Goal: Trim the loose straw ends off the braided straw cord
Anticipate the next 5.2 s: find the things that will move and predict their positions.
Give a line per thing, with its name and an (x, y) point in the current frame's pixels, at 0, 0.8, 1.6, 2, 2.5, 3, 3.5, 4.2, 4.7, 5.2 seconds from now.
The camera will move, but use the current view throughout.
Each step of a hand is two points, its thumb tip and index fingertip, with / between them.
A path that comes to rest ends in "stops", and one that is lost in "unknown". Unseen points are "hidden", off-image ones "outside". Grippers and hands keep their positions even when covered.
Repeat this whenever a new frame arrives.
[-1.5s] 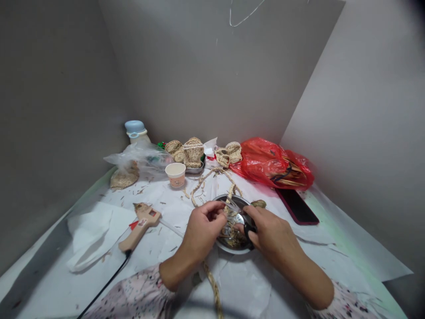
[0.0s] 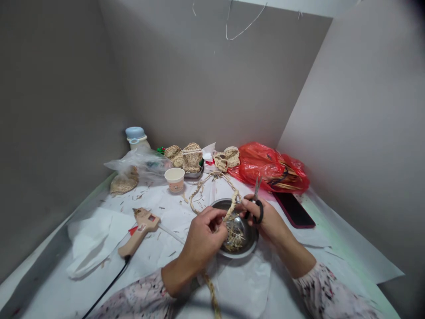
braided straw cord: (230, 210) (232, 214) (220, 208) (221, 209) (221, 208) (219, 209) (224, 211) (226, 212) (224, 210) (221, 208)
black-handled scissors: (255, 200) (251, 204) (246, 225) (246, 228) (246, 228) (250, 225) (242, 225) (242, 226) (240, 221) (239, 219)
left hand: (224, 225)/(231, 219) (229, 223)/(235, 222) (222, 213)/(222, 217) (222, 214)/(222, 217) (223, 214)/(223, 217) (222, 215)/(223, 218) (225, 219)/(226, 222) (227, 220)/(227, 226) (224, 218)/(225, 217) (222, 215)/(222, 223)
right hand: (243, 201)/(244, 202) (238, 206)/(242, 200) (250, 233)/(246, 225) (255, 237)/(245, 230) (255, 238)/(244, 228) (250, 233)/(248, 223) (242, 235)/(241, 225) (244, 232)/(242, 228) (246, 231)/(240, 220) (250, 230)/(243, 223)

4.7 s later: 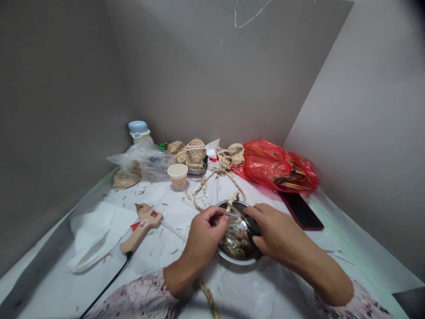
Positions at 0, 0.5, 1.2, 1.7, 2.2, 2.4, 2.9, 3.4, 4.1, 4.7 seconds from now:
black-handled scissors: (246, 221) (244, 218) (246, 218) (249, 217) (258, 220) (257, 222) (262, 220) (255, 224) stops
right hand: (252, 231)/(246, 219) (257, 230)/(248, 223) (255, 229)/(250, 219) (263, 226)/(253, 221) (268, 234)/(262, 224) (271, 236)/(262, 228) (269, 231)/(267, 227) (258, 238)/(259, 231) (256, 235)/(256, 231) (255, 237)/(254, 231)

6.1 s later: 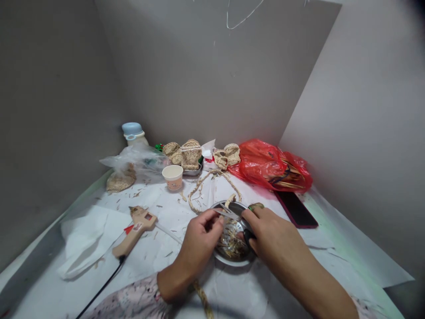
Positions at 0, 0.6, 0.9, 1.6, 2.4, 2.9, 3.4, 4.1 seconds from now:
braided straw cord: (224, 211) (224, 212) (224, 211) (224, 210) (233, 211) (235, 213) (220, 206) (217, 208)
black-handled scissors: (240, 221) (241, 221) (241, 220) (241, 220) (260, 195) (259, 199) (241, 207) (238, 214)
left hand: (224, 219)/(228, 221) (226, 220)/(228, 224) (225, 220)/(228, 225) (225, 220)/(228, 220) (226, 230)/(232, 234) (230, 226)/(229, 216) (220, 213)/(222, 214) (218, 211)/(219, 213)
right hand: (251, 235)/(244, 224) (258, 232)/(247, 224) (256, 229)/(247, 225) (253, 232)/(247, 230) (246, 194)/(248, 193) (244, 200)/(252, 193) (239, 215)/(236, 204) (252, 221)/(240, 215)

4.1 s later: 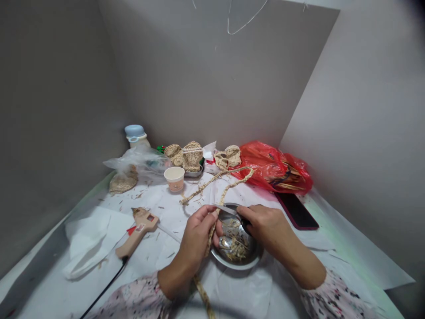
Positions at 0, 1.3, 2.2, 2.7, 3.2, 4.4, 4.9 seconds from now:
braided straw cord: (218, 210) (221, 209) (220, 209) (218, 208) (231, 210) (222, 208) (220, 209)
black-handled scissors: (239, 215) (249, 209) (250, 210) (246, 210) (259, 188) (245, 215) (248, 215)
left hand: (220, 212)/(220, 215) (219, 215)/(222, 207) (219, 215)/(221, 207) (217, 211)/(220, 208) (229, 217)/(233, 222) (225, 211)/(224, 209) (222, 210)/(223, 208)
right hand: (253, 222)/(241, 216) (260, 217)/(251, 212) (262, 217)/(253, 214) (243, 221)/(242, 212) (243, 192)/(245, 187) (244, 224)/(238, 215) (260, 224)/(246, 212)

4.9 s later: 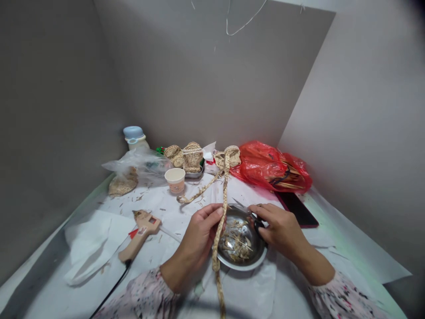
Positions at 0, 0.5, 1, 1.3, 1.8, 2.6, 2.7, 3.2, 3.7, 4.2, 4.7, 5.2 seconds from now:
right hand: (263, 223)/(249, 212) (263, 225)/(248, 212) (263, 225)/(248, 212) (263, 225)/(248, 213) (264, 224)/(248, 214) (257, 222)/(249, 213) (254, 222)/(248, 213) (248, 226)/(244, 217) (254, 224)/(244, 217) (263, 225)/(248, 217) stops

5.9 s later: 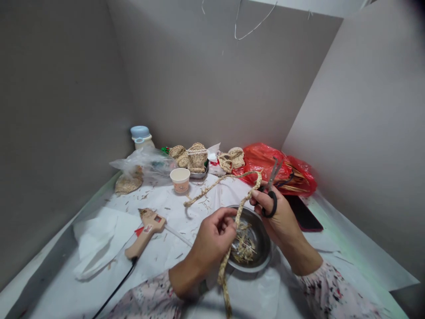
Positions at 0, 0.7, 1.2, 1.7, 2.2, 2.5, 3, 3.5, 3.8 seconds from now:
braided straw cord: (239, 213) (251, 204) (237, 205) (224, 202) (226, 204) (226, 206) (229, 206) (233, 208) (244, 216)
black-handled scissors: (269, 187) (281, 187) (268, 192) (239, 214) (240, 213) (241, 214) (246, 209) (252, 208) (253, 208)
left hand: (239, 223)/(241, 216) (253, 215)/(254, 209) (243, 216)/(235, 215) (229, 210)/(224, 208) (230, 212)/(227, 212) (232, 213)/(229, 214) (234, 212)/(229, 214) (235, 219)/(236, 209) (242, 230)/(246, 217)
right hand: (254, 192)/(255, 186) (268, 188)/(269, 189) (257, 195)/(259, 191) (252, 223)/(239, 211) (253, 222)/(241, 212) (253, 222)/(242, 213) (251, 216)/(243, 209) (247, 211)/(244, 200) (253, 212)/(245, 197)

